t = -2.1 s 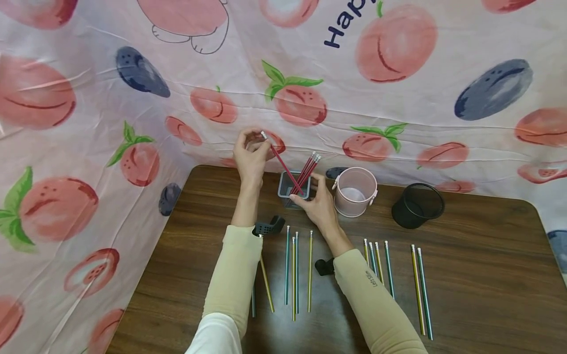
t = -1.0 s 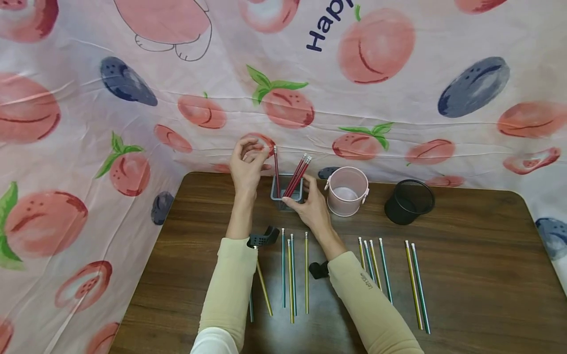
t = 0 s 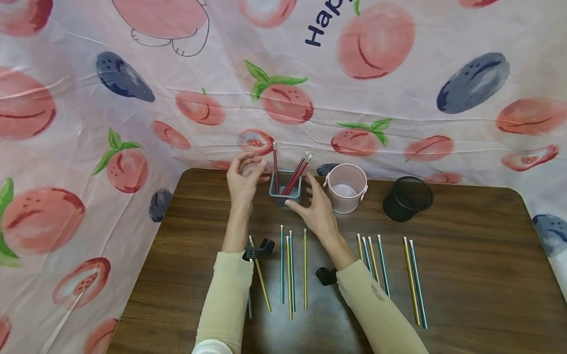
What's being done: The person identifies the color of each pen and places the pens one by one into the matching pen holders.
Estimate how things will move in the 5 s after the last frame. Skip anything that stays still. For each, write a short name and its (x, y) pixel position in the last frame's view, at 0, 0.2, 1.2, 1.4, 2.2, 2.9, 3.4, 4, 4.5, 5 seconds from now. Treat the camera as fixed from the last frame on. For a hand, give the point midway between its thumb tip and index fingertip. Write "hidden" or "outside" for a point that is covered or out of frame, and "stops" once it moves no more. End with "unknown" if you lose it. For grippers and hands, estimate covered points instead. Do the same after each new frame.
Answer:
teal pencil: (250, 303) (250, 303) (250, 303) (250, 303) (250, 303) (250, 303) (250, 303) (250, 303) (244, 282) (249, 270)
left hand: (250, 158) (249, 161) (231, 193) (226, 199) (216, 217) (221, 228) (230, 245) (236, 247) (239, 245) (237, 242)
right hand: (287, 187) (292, 184) (322, 180) (329, 177) (340, 180) stops

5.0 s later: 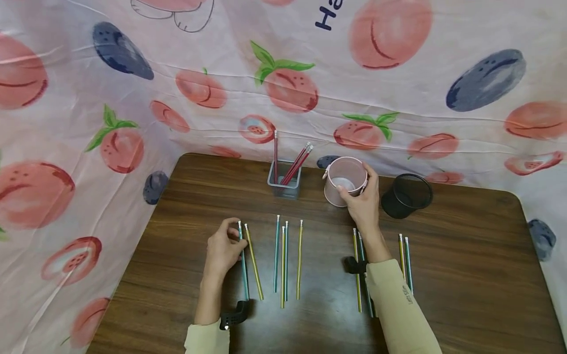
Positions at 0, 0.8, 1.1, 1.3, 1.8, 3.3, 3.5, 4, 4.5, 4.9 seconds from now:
teal pencil: (244, 261) (258, 245) (269, 240) (275, 240) (293, 216) (325, 166) (327, 163) (337, 144) (334, 151) (337, 170)
left hand: (233, 231) (246, 213) (261, 208) (269, 207) (287, 184) (315, 136) (317, 133) (326, 116) (323, 121) (324, 131)

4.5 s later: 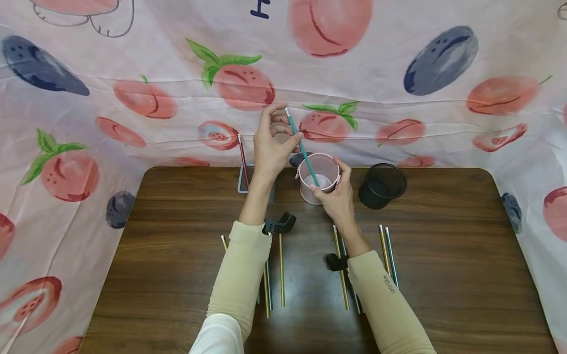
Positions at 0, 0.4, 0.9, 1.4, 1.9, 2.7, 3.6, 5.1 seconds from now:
teal pencil: (303, 148) (308, 168) stops
teal pencil: (259, 296) (259, 296) (259, 296) (259, 296) (259, 296) (259, 296) (259, 296) (244, 253)
left hand: (285, 120) (287, 131) (267, 136) (238, 150) (227, 159) (225, 199) (240, 222) (246, 231)

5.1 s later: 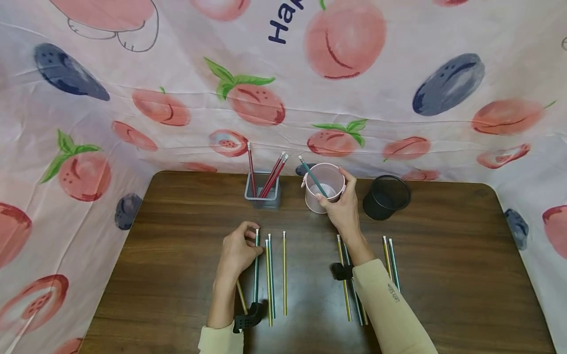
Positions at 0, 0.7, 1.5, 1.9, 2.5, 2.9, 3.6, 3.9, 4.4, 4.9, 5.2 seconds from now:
teal pencil: (256, 267) (266, 248) (283, 235) (286, 233) (300, 214) (302, 205) (307, 192) (307, 191) (313, 176) (315, 166) (312, 160)
left hand: (250, 237) (260, 213) (277, 201) (279, 200) (292, 182) (295, 173) (299, 160) (299, 158) (306, 143) (306, 133) (300, 124)

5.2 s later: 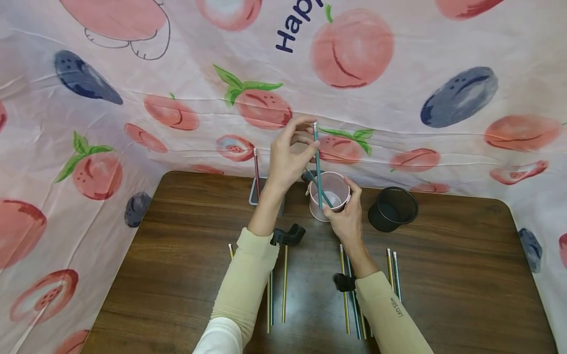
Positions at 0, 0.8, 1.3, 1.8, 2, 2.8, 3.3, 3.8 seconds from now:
teal pencil: (318, 166) (317, 167) (318, 184) stops
left hand: (306, 131) (301, 137) (301, 145) (288, 154) (276, 166) (253, 200) (260, 216) (262, 226)

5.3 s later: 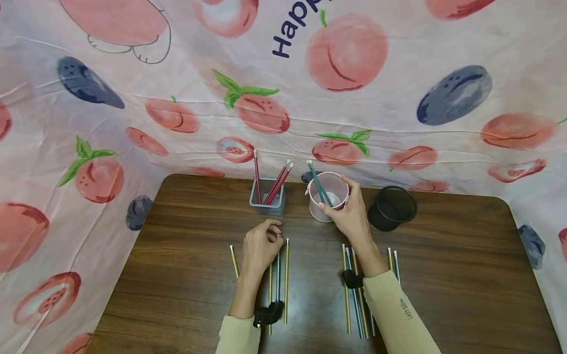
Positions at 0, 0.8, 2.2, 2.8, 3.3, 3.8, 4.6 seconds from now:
teal pencil: (278, 275) (296, 260) (320, 220) (317, 196) (313, 171) (312, 173) (323, 183)
left hand: (270, 230) (278, 217) (293, 177) (288, 154) (285, 131) (286, 134) (292, 143)

